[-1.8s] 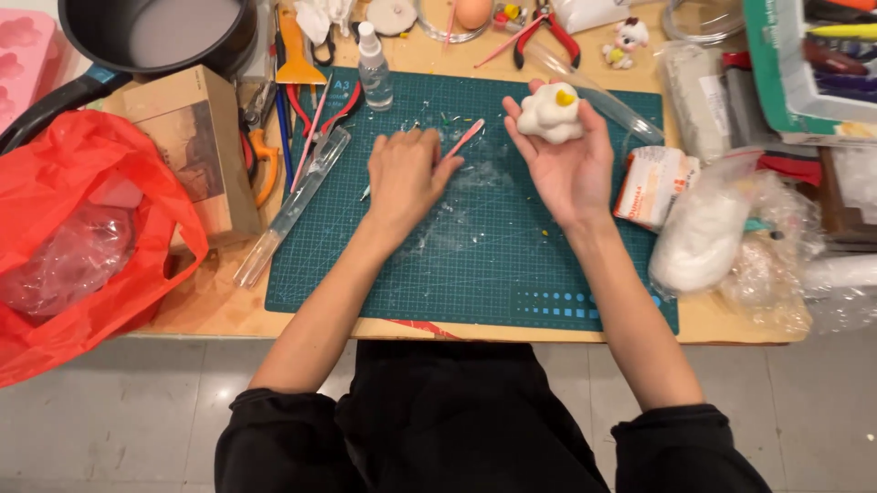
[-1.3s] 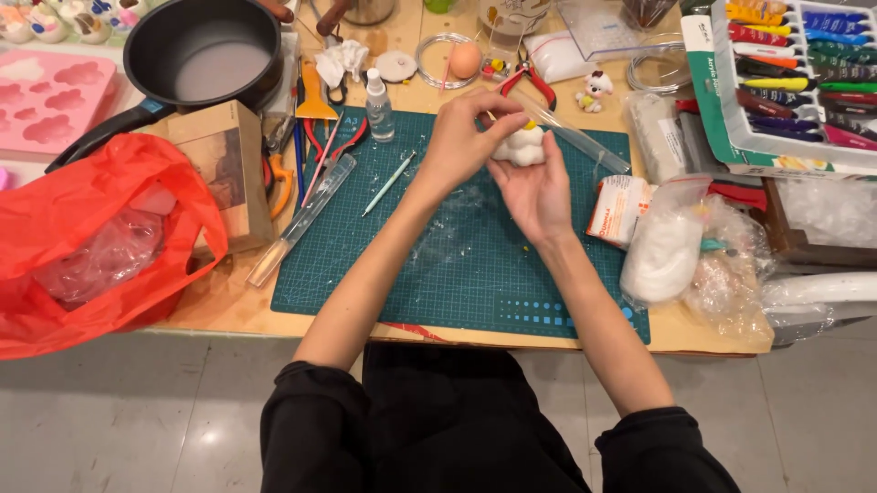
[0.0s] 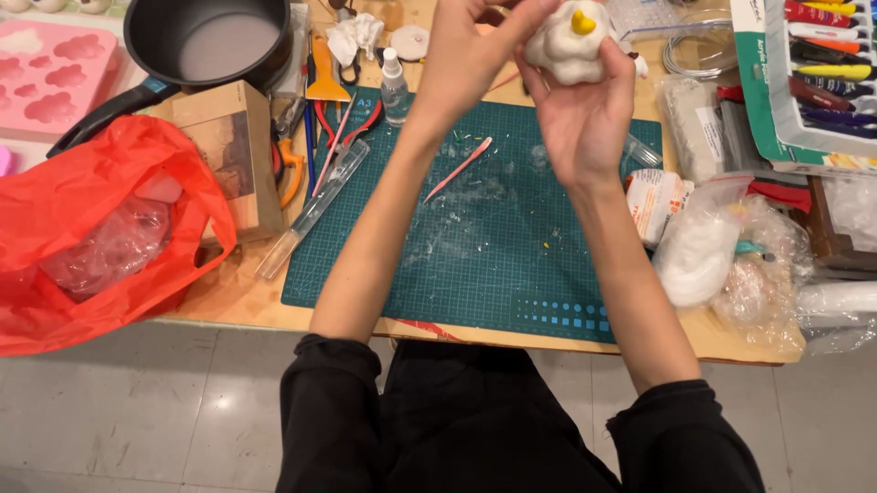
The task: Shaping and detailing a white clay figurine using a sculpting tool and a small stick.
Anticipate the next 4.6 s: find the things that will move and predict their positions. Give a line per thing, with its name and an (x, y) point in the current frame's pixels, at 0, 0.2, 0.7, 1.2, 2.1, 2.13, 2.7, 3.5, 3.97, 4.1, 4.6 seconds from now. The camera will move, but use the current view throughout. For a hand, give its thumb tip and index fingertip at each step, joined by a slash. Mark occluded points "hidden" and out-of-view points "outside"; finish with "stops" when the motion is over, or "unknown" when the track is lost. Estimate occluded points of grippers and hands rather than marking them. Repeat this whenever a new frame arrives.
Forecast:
white clay figurine with yellow tip: (571, 41) (586, 44) (554, 84) (538, 113) (525, 123) (525, 123) (523, 124) (522, 125) (524, 123) (529, 119) (514, 112)
left hand: (547, 6)/outside (574, 28)/(572, 4) (541, 76)/(535, 62) (540, 159)/(545, 74) (518, 162)/(526, 82) (518, 162)/(526, 82) (515, 163)/(521, 85) (507, 113)/(520, 98) (508, 111)/(519, 91) (519, 128)/(524, 88) (505, 101)/(500, 96)
right hand: (615, 44)/(575, 8) (609, 54)/(602, 0) (569, 87)/(564, 39) (569, 96)/(543, 74) (558, 105)/(522, 84) (554, 106)/(522, 84) (553, 103)/(519, 86) (553, 104)/(514, 94) (556, 102)/(519, 92) (564, 97)/(515, 94) (551, 97)/(492, 113)

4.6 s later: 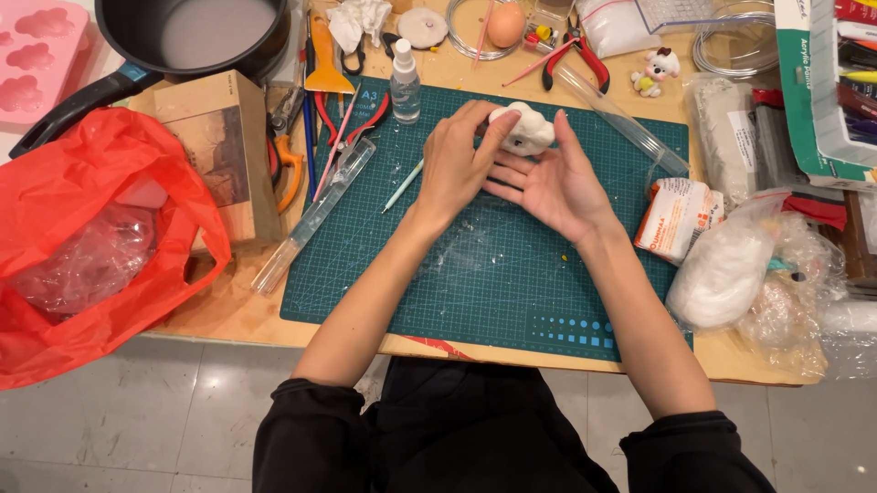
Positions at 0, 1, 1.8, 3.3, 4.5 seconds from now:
white clay figurine with yellow tip: (522, 129) (555, 155) (541, 150) (534, 155) (528, 158)
left hand: (513, 118)/(507, 111) (525, 157)/(546, 127) (527, 136)/(532, 118) (533, 165)/(535, 149) (580, 103)/(578, 139)
right hand: (563, 115)/(497, 129) (573, 125)/(548, 125) (573, 121)/(543, 113) (561, 124)/(533, 119) (545, 117)/(513, 116)

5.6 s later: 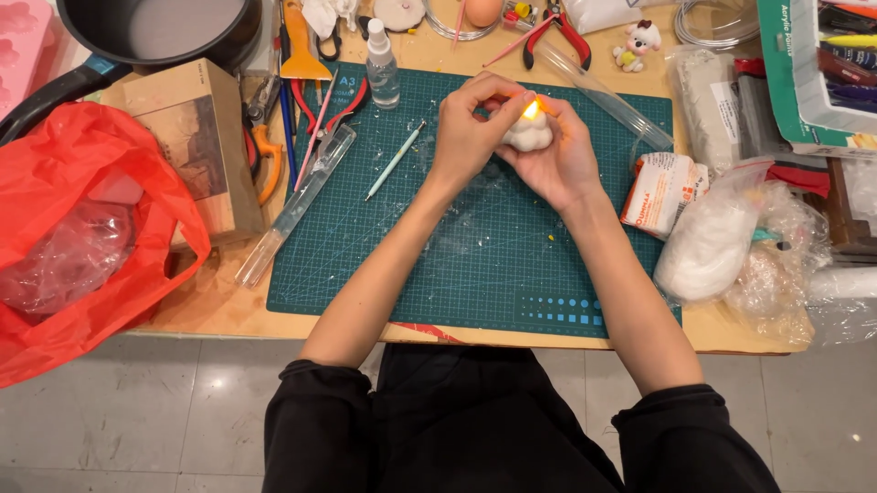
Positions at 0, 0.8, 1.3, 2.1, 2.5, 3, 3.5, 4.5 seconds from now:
white clay figurine with yellow tip: (528, 126) (539, 113) (546, 109) (545, 127) (538, 125) (534, 117) (547, 107) (534, 116)
left hand: (526, 100)/(525, 96) (515, 90)/(515, 71) (535, 136)/(529, 82) (530, 136)/(550, 68) (518, 131)/(525, 76) (518, 108)/(512, 103) (518, 108)/(520, 99) (543, 152)/(540, 92)
right hand: (547, 93)/(505, 90) (576, 85)/(530, 80) (582, 82)/(536, 77) (556, 101)/(519, 93) (572, 92)/(532, 88) (551, 102)/(542, 75) (549, 102)/(562, 63) (572, 93)/(540, 95)

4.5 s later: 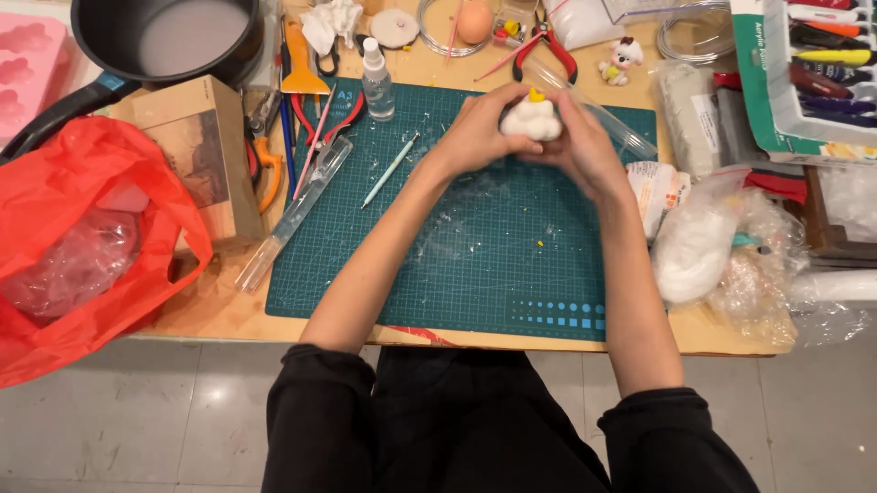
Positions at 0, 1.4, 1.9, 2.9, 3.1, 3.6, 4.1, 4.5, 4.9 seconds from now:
white clay figurine with yellow tip: (530, 118) (535, 123) (535, 123) (537, 124) (535, 123) (533, 116) (530, 86) (578, 18) (605, 47)
clear acrylic rolling pin: (598, 112) (598, 112) (598, 112) (598, 112) (598, 112) (598, 112) (583, 76) (526, 139) (533, 150)
left hand: (539, 152)/(535, 94) (539, 98)/(537, 93) (539, 96)/(538, 92) (543, 116)/(547, 79) (530, 137)/(544, 87) (528, 133)/(541, 87) (528, 119)/(540, 61) (572, 48)/outside (597, 74)/(628, 19)
right hand: (567, 95)/(536, 98) (552, 103)/(553, 98) (551, 102)/(552, 97) (580, 86)/(567, 85) (581, 88)/(570, 85) (588, 93)/(603, 63) (593, 103)/(593, 75) (549, 113)/(536, 96) (641, 48)/(596, 34)

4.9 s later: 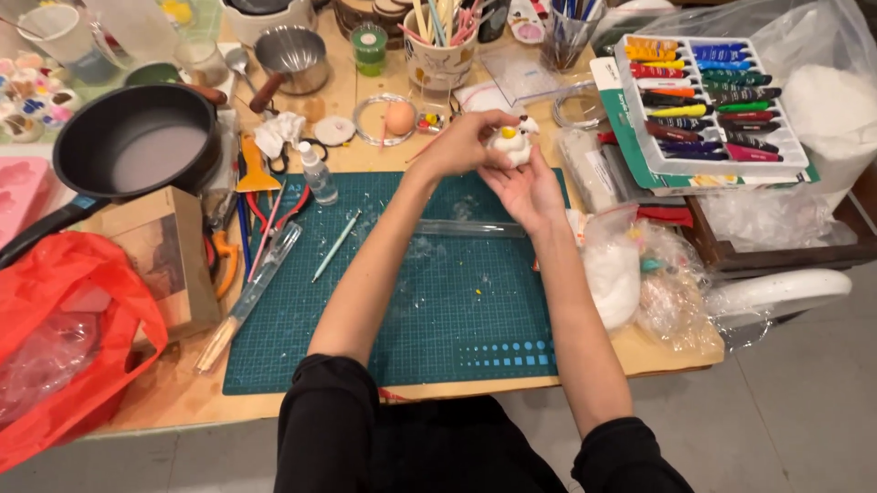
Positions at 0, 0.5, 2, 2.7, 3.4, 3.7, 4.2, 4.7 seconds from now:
white clay figurine with yellow tip: (510, 145) (537, 163) (487, 180) (473, 192) (485, 180) (486, 182) (492, 181) (478, 192)
small thin wooden stick: hidden (452, 102) hidden hidden hidden (454, 166) (454, 162) (451, 168)
left hand: (507, 166)/(520, 124) (493, 152)/(472, 124) (487, 163)/(484, 157) (475, 171)/(474, 169) (481, 161)/(474, 159) (483, 162)/(476, 160) (486, 153)/(484, 147) (479, 164)/(480, 163)
right hand: (538, 142)/(502, 136) (561, 164)/(535, 154) (514, 169)/(483, 166) (500, 173)/(465, 178) (509, 175)/(486, 167) (509, 176)/(486, 169) (522, 174)/(487, 168) (502, 179)/(470, 184)

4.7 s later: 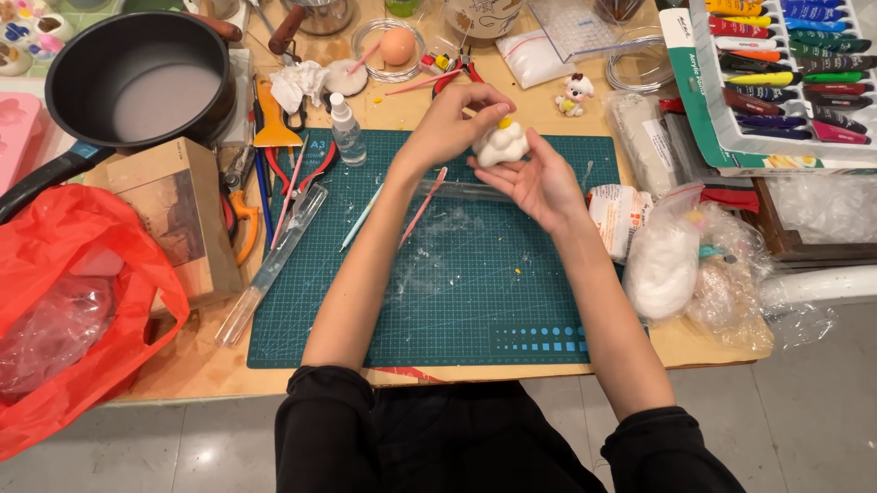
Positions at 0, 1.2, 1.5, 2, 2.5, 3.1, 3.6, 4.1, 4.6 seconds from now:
white clay figurine with yellow tip: (502, 142) (499, 165) (499, 165) (503, 159) (505, 155) (506, 149) (512, 151) stops
left hand: (506, 108)/(507, 107) (492, 150)/(494, 142) (492, 150)/(493, 143) (492, 145)/(492, 136) (493, 124)/(491, 125) (497, 132)/(492, 127) (508, 133)/(511, 125) (518, 138)/(514, 121) (517, 139)/(522, 123)
right hand: (531, 127)/(492, 131) (522, 134)/(492, 153) (521, 135)/(492, 154) (527, 130)/(498, 144) (528, 129)/(502, 140) (530, 130)/(512, 129) stops

